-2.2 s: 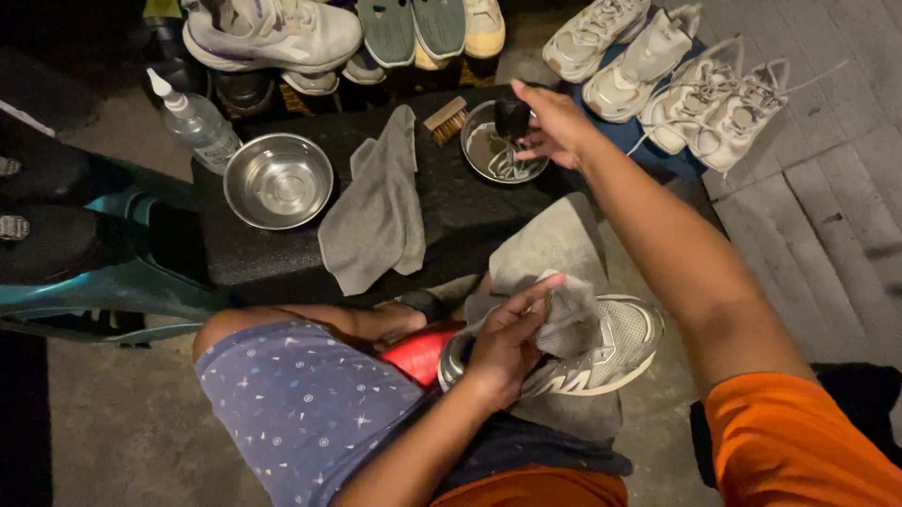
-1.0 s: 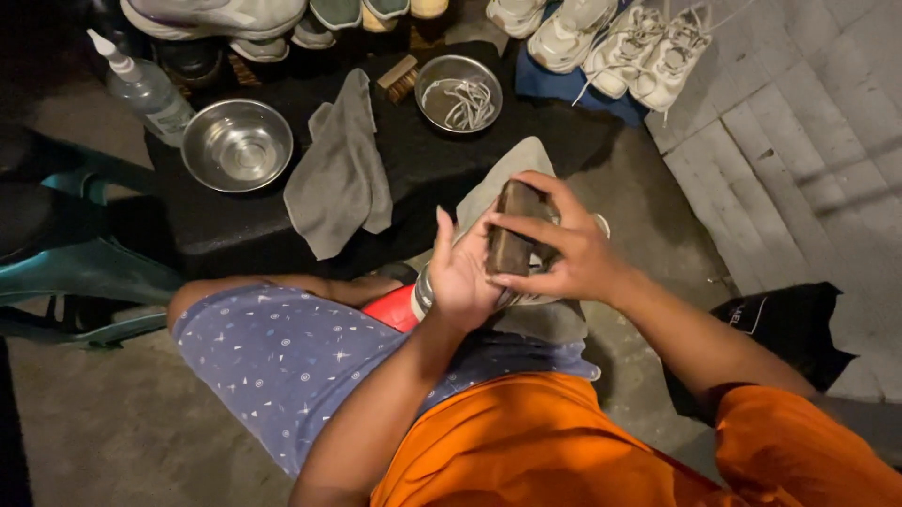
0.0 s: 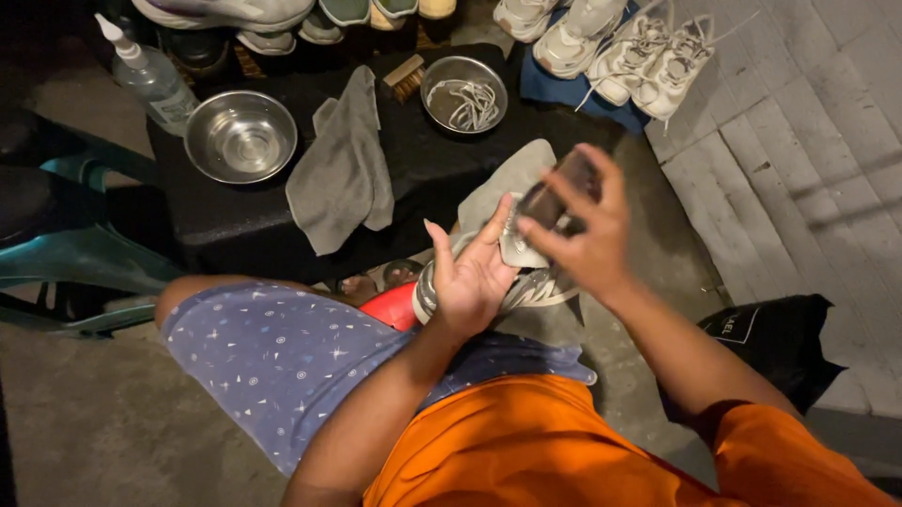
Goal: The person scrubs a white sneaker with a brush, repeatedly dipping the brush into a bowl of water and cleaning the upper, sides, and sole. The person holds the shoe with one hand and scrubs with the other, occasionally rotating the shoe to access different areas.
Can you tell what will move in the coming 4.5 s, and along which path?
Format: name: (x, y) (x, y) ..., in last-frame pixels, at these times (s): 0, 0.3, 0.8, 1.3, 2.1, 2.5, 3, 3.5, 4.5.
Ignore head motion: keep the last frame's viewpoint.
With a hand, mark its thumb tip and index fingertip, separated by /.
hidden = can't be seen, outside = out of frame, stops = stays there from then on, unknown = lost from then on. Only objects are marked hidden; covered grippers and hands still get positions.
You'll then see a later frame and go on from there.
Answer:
wooden brush with black bristles: (560, 193) (566, 204) (545, 230) (558, 212) (531, 267) (568, 195) (528, 242) (537, 221) (514, 267)
white and grey unlaced sneaker: (510, 272) (511, 271) (509, 269) (511, 266) (514, 258) (513, 267) (514, 257) stops
left hand: (420, 227)/(514, 192) (429, 225)/(517, 194) (426, 227)/(524, 194) (431, 215)/(532, 197) (421, 213)/(521, 188) (420, 219)/(522, 187) (421, 219)/(512, 189) (424, 213)/(517, 180) (434, 219)/(508, 186)
right hand: (523, 220)/(548, 169) (529, 228)/(557, 178) (510, 272)/(528, 221) (531, 260)/(551, 188) (506, 322)/(511, 259) (533, 221)/(573, 168) (495, 294)/(518, 230) (500, 258)/(537, 201) (477, 323)/(503, 250)

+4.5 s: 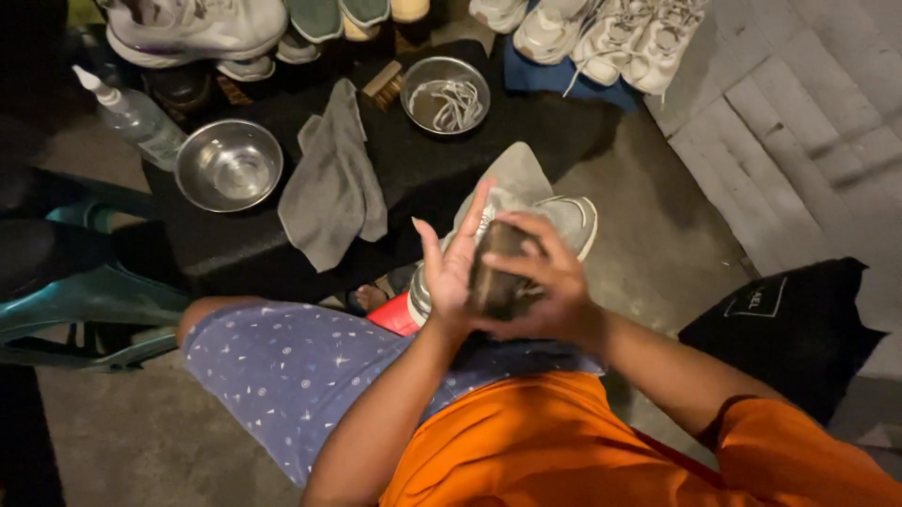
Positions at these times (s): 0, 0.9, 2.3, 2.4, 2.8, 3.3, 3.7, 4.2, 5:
wooden brush with black bristles: (499, 270) (505, 276) (544, 214) (519, 234) (497, 293) (512, 221) (495, 288) (532, 198) (570, 190)
left hand: (415, 230)/(488, 187) (396, 225)/(495, 183) (394, 225)/(502, 184) (396, 220)/(499, 183) (402, 226)/(489, 189) (403, 219)/(500, 183) (399, 223)/(489, 185) (404, 216)/(502, 176) (494, 236)/(482, 222)
right hand: (468, 330)/(485, 255) (496, 334)/(494, 273) (510, 257)/(533, 195) (491, 280)/(507, 219) (493, 350)/(480, 295) (486, 267)/(496, 214) (494, 348)/(476, 291) (497, 225)/(528, 180) (597, 187)/(579, 162)

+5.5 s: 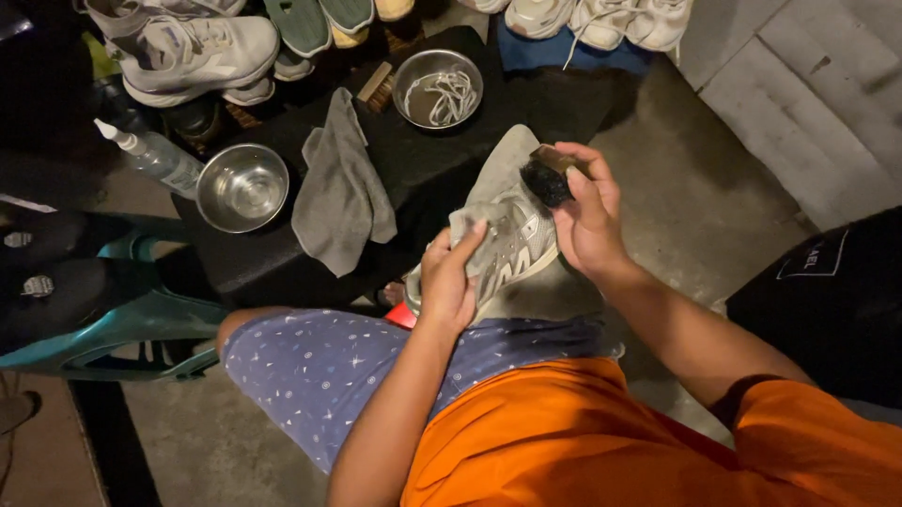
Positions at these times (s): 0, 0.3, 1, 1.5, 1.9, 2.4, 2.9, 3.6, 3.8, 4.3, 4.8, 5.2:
wooden brush with black bristles: (552, 175) (557, 172) (557, 159) (571, 130) (568, 158) (572, 174) (541, 194) (524, 223) (556, 179) (515, 225) (530, 238) (546, 248)
white and grey unlaced sneaker: (493, 251) (492, 248) (492, 234) (492, 210) (497, 226) (479, 226) (478, 229) (475, 223) (472, 223) (470, 222) (479, 222) (484, 216)
left hand: (485, 217)/(478, 221) (472, 237)/(474, 247) (505, 239)/(503, 203) (513, 241)/(469, 165) (541, 230)/(522, 168) (514, 246)/(509, 170) (446, 221)/(467, 181) (510, 261)/(453, 183) (517, 269)/(453, 189) (514, 266)/(455, 173) (522, 279)/(472, 177) (512, 274)/(471, 182)
right hand: (572, 169)/(563, 145) (582, 166)/(568, 145) (592, 157)/(567, 125) (628, 121)/(557, 88) (602, 176)/(582, 123) (611, 180)/(579, 136) (516, 231)/(528, 175) (495, 267)/(504, 209) (557, 212)/(554, 151) (498, 279)/(491, 217) (505, 267)/(507, 209) (530, 280)/(524, 229)

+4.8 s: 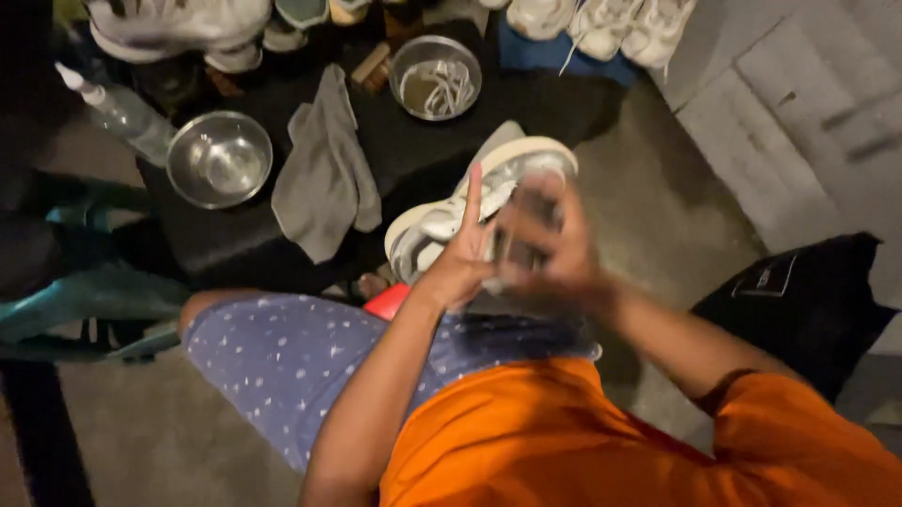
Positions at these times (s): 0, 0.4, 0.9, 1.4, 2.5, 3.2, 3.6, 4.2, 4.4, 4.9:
wooden brush with black bristles: (528, 235) (544, 246) (524, 280) (523, 243) (547, 199) (508, 285) (544, 195) (539, 206) (540, 283) (536, 56)
left hand: (516, 276)/(474, 169) (505, 270)/(470, 175) (469, 240)/(473, 180) (422, 199)/(477, 168) (409, 198)/(469, 166) (411, 204)/(468, 172) (405, 202)/(468, 167) (402, 202)/(467, 168) (393, 198)/(456, 165) (490, 217)/(446, 172)
right hand: (501, 262)/(509, 203) (526, 276)/(524, 225) (511, 341)/(496, 283) (501, 311)/(526, 226) (507, 227)/(529, 181) (502, 342)/(480, 286) (503, 230)/(529, 181) (502, 242)/(525, 189) (527, 266)/(536, 229) (525, 68)/(517, 29)

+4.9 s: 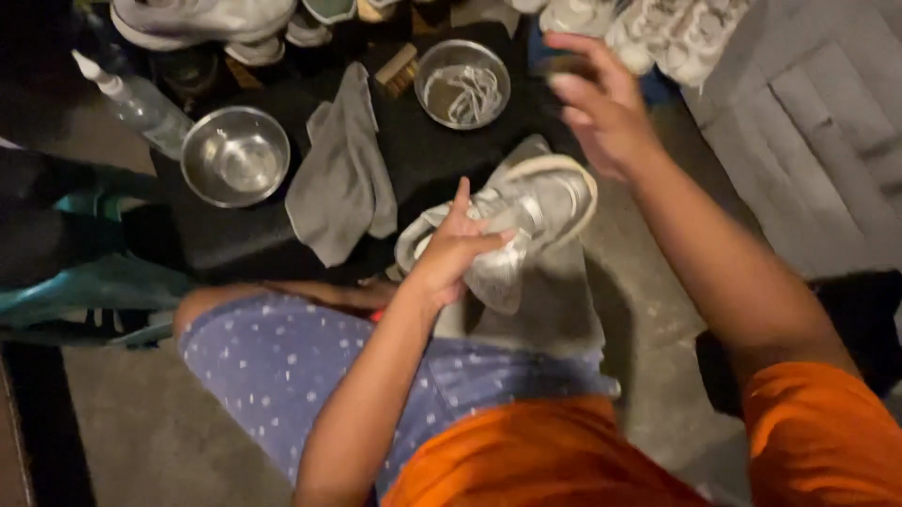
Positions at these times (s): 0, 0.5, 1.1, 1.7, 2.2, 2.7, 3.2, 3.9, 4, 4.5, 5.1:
wooden brush with black bristles: (567, 70) (451, 77) (440, 82) (441, 87) (451, 71) (452, 65) (456, 67) (506, 16) (526, 20) (629, 140) (556, 158)
white and grey unlaced sneaker: (500, 223) (487, 209) (479, 194) (482, 203) (490, 213) (493, 209) (492, 214) (488, 208) (492, 214) (533, 237) (504, 235)
left hand: (508, 232)/(463, 181) (439, 177)/(433, 160) (421, 156)/(435, 157) (427, 161)/(441, 155) (420, 172)/(449, 169) (419, 167)/(457, 169) (414, 176)/(458, 173) (506, 199)/(478, 151) (512, 226)/(485, 159) (561, 252)/(532, 171) (515, 208)/(519, 192)
right hand: (556, 82)/(548, 41) (450, 80)/(450, 41) (443, 119)/(416, 51) (454, 122)/(416, 43) (459, 73)/(467, 18) (459, 54)/(470, 18) (462, 42)/(468, 32) outside/(479, 11) outside/(490, 15) (700, 96)/(590, 117) (600, 145)/(520, 133)

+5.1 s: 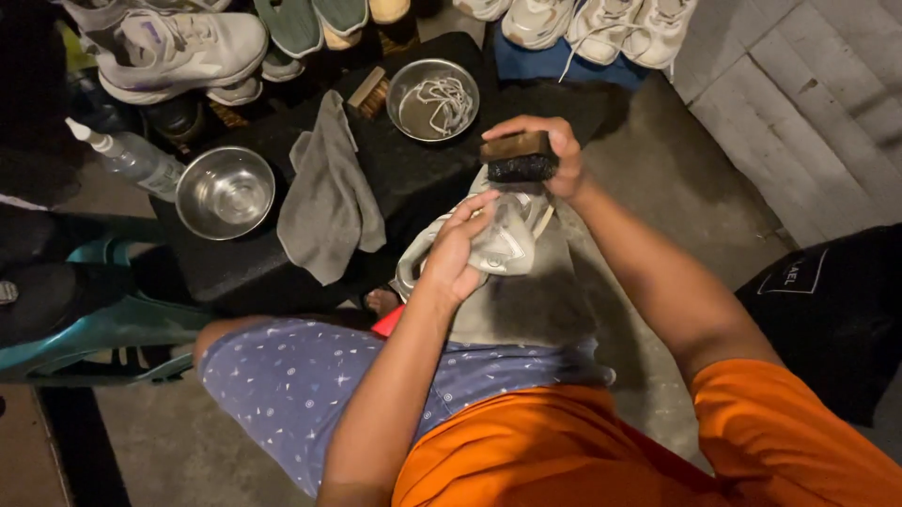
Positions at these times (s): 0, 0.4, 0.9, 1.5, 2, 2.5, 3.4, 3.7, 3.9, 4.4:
wooden brush with black bristles: (519, 156) (521, 162) (524, 159) (525, 206) (541, 180) (526, 204) (510, 226) (495, 240) (507, 219) (523, 208)
white and grey unlaced sneaker: (483, 237) (478, 235) (475, 232) (470, 227) stops
left hand: (491, 208)/(495, 192) (480, 229)/(458, 194) (484, 218)/(421, 179) (472, 229)/(410, 198) (476, 238)/(418, 203) (470, 237)/(426, 199) (458, 241)/(456, 207) (417, 259)/(470, 207) (413, 265)/(463, 207) (407, 266)/(466, 201)
right hand: (557, 140)/(483, 136) (556, 137)/(489, 130) (563, 128)/(493, 124) (493, 234)/(511, 188) (509, 207)/(523, 162) (499, 238)/(505, 187) (479, 273)/(488, 206) (471, 294)/(468, 242) (480, 272)/(487, 216) (490, 247)/(501, 193)

